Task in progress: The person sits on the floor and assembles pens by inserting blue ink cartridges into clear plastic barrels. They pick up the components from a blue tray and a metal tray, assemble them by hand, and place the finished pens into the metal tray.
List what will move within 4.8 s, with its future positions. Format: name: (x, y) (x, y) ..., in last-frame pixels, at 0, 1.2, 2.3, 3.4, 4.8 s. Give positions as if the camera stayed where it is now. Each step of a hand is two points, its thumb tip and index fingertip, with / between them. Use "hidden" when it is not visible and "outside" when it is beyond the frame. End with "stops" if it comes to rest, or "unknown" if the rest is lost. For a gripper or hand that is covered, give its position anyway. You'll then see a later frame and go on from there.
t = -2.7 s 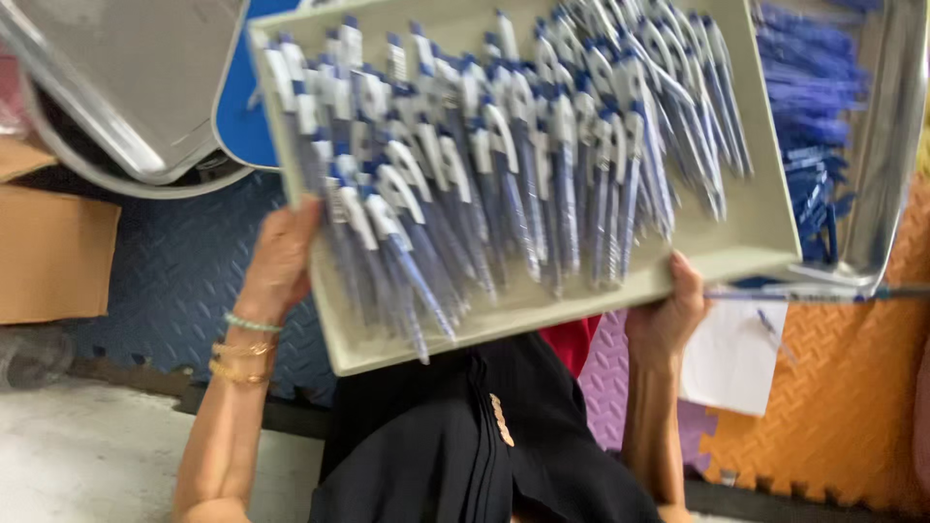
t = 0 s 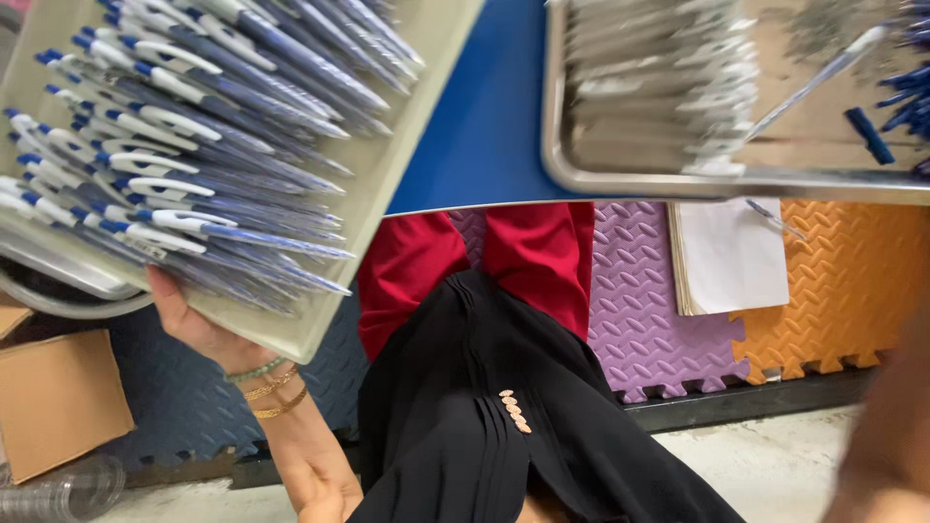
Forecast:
beige plastic tray: (218, 123) (512, 88) (503, 86) (503, 86) (343, 74)
large pile of blue and white pens: (196, 138) (503, 93) (497, 95) (497, 95) (315, 85)
empty metal tray: (51, 264) (51, 264) (111, 215) outside outside
clear pen with white clip: hidden (752, 118) (802, 93) (791, 94) hidden
left hand: (154, 268)/(164, 216) (398, 209)/(387, 258) (127, 209)/(140, 204) (11, 429)/(22, 396) (176, 269)/(136, 262)
right hand: outside/(887, 46) (697, 133)/(690, 149) (729, 121)/(737, 130) (741, 128)/(717, 153) outside

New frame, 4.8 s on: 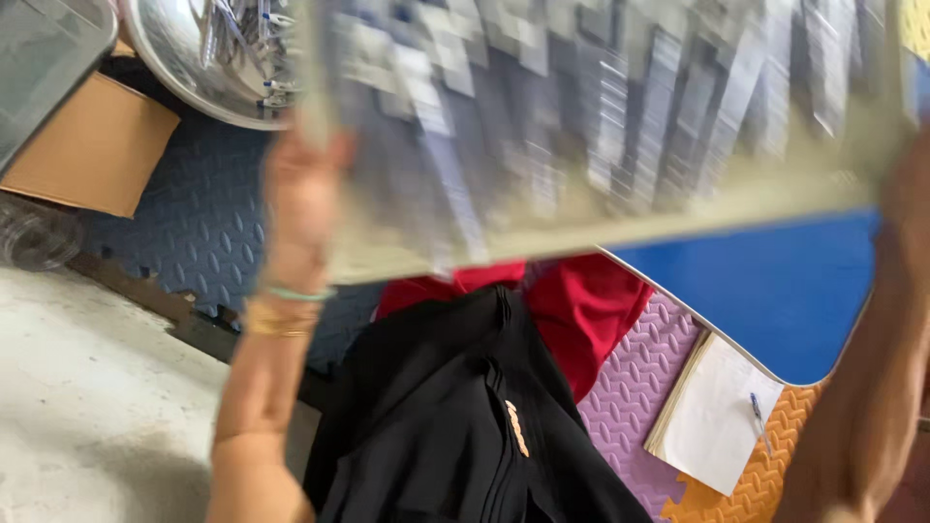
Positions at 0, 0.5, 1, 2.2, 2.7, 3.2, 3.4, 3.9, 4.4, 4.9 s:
beige plastic tray: (603, 94) (39, 57) (14, 53) (62, 55) outside (787, 83) (861, 221) (857, 281) outside (900, 387)
large pile of blue and white pens: (581, 87) outside outside hidden hidden hidden hidden hidden hidden hidden
clear pen with white clip: hidden hidden (322, 0) (342, 69) outside (657, 193) (742, 264) (913, 405) outside outside
right hand: outside/(886, 92) outside (302, 0)/(310, 39) (314, 78)/(310, 106) outside/(333, 22) outside outside (884, 369)/(854, 381) outside outside

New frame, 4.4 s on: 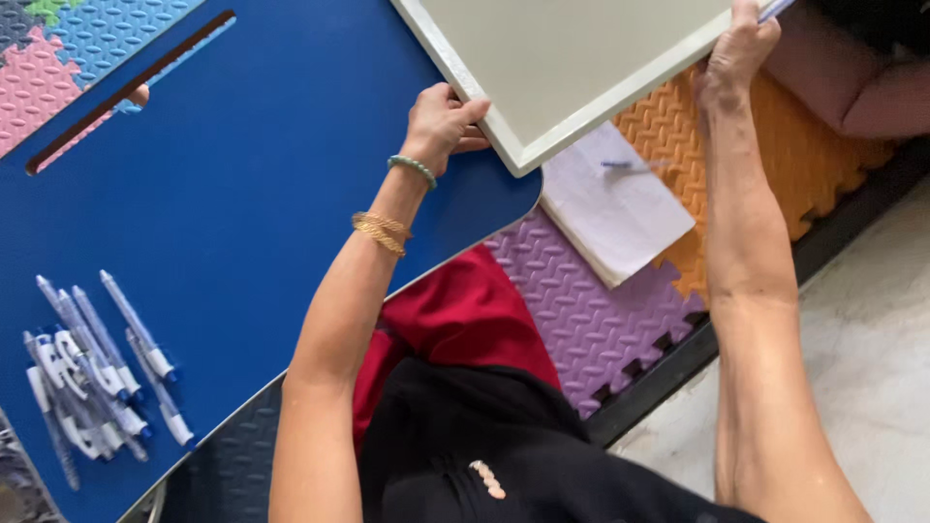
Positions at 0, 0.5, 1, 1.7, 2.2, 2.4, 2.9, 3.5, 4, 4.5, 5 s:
beige plastic tray: (574, 51) (639, 48) (670, 41) (636, 42) (626, 19) (642, 14) (638, 12) (685, 2) outside stops
clear pen with white clip: (775, 10) outside hidden hidden hidden hidden hidden outside outside outside outside
left hand: (489, 104)/(481, 101) (555, 71)/(547, 67) (562, 53)/(563, 49) (561, 67)/(553, 52) (549, 55)/(543, 40) (557, 36)/(554, 23) (554, 42)/(551, 29) (591, 17)/(584, 5) (594, 21)/(591, 5) (597, 16)/outside (595, 16)/outside
right hand: outside/(737, 11) (758, 4)/(751, 14) outside (806, 10)/(809, 29) outside outside outside outside (723, 22)/(722, 31) (729, 18)/(730, 31) (730, 17)/(731, 28)

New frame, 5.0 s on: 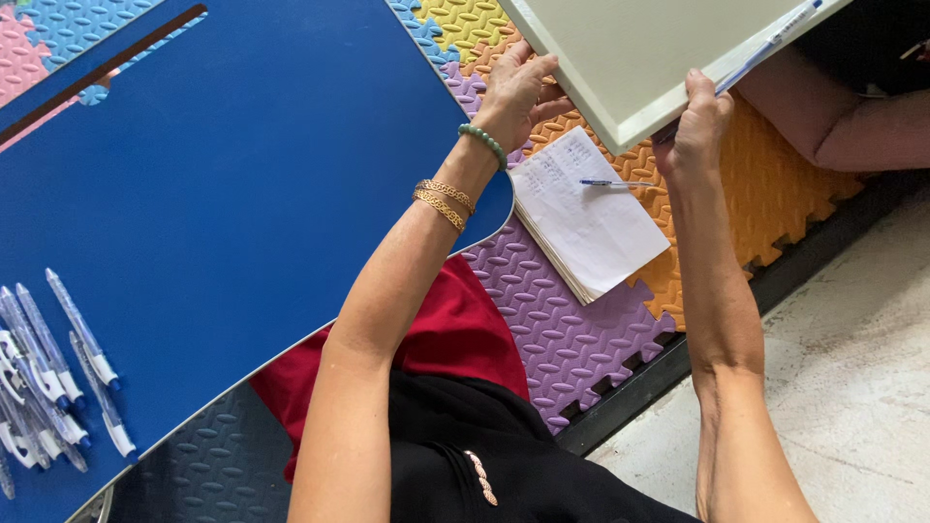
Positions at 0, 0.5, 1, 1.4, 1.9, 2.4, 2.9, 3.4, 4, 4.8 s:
left hand: (559, 60)/(564, 42) (557, 40)/(561, 37) (558, 52)/(560, 56) (557, 62)/(556, 53) (558, 59)/(558, 41) (554, 59)/(553, 38) (555, 57)/(553, 41) (554, 57)/(552, 43) (556, 63)/(552, 44) (563, 60)/(562, 52)

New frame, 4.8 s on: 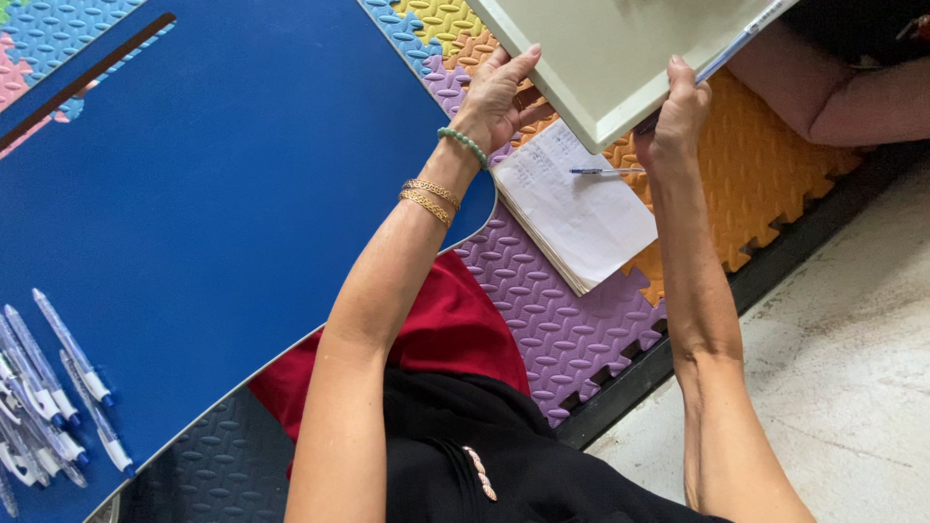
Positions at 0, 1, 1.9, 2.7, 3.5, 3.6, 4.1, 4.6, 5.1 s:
beige plastic tray: (625, 44) (621, 44) (658, 28) (653, 34) (630, 32) (629, 36) (635, 30) (661, 11) (674, 27)
clear pen with white clip: (743, 39) (739, 41) (767, 22) (766, 28) (762, 35) (763, 35) (770, 27) (787, 23) (802, 25)
left hand: (539, 50)/(538, 43) (548, 55)/(536, 54) (194, 298)/(186, 250) (184, 427)/(169, 382) (574, 40)/(545, 44) (572, 44)/(540, 48) (572, 54)/(550, 47) (572, 43)/(565, 38) (271, 234)/(267, 176)
right hand: (676, 57)/(673, 64) (674, 57)/(665, 67) (692, 44)/(696, 55) (699, 46)/(702, 52) (687, 58)/(685, 69) (690, 56)/(690, 68) (695, 51)/(694, 62) (707, 48)/(709, 59) (723, 48)/(727, 55)

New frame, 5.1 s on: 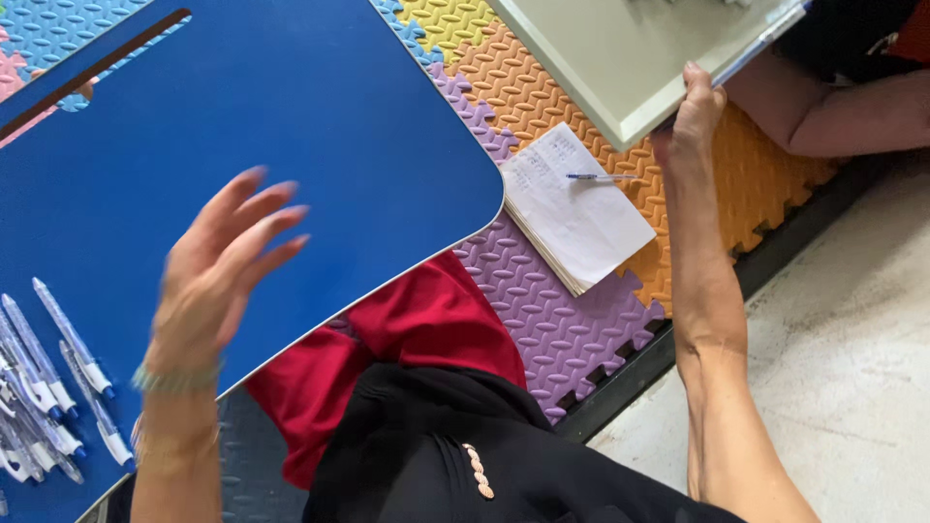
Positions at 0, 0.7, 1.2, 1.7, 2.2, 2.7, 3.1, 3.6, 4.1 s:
beige plastic tray: (647, 44) outside outside (649, 16) (654, 7) (656, 5) (656, 3) (652, 15) (644, 13)
clear pen with white clip: (760, 45) hidden hidden (751, 8) (753, 3) (754, 5) (747, 6) stops
clear pen with white clip: (71, 336) (71, 336) (71, 336) (38, 291) (64, 306) outside (37, 366) (170, 308) (164, 300)
left hand: (264, 223)/(260, 169) outside (79, 308)/(73, 320) (59, 309)/(54, 306) (87, 310)/(84, 308) (31, 310)/outside (83, 348)/(71, 336) (187, 297)/(188, 292) (172, 295)/(181, 286)
right hand: (690, 64)/(695, 71) (654, 20)/outside (657, 26)/(640, 4) (681, 30)/(672, 26) (683, 24)/(670, 22) (681, 26)/(672, 22) (679, 28)/(666, 21) (679, 23)/(671, 20) (683, 27)/(691, 26)

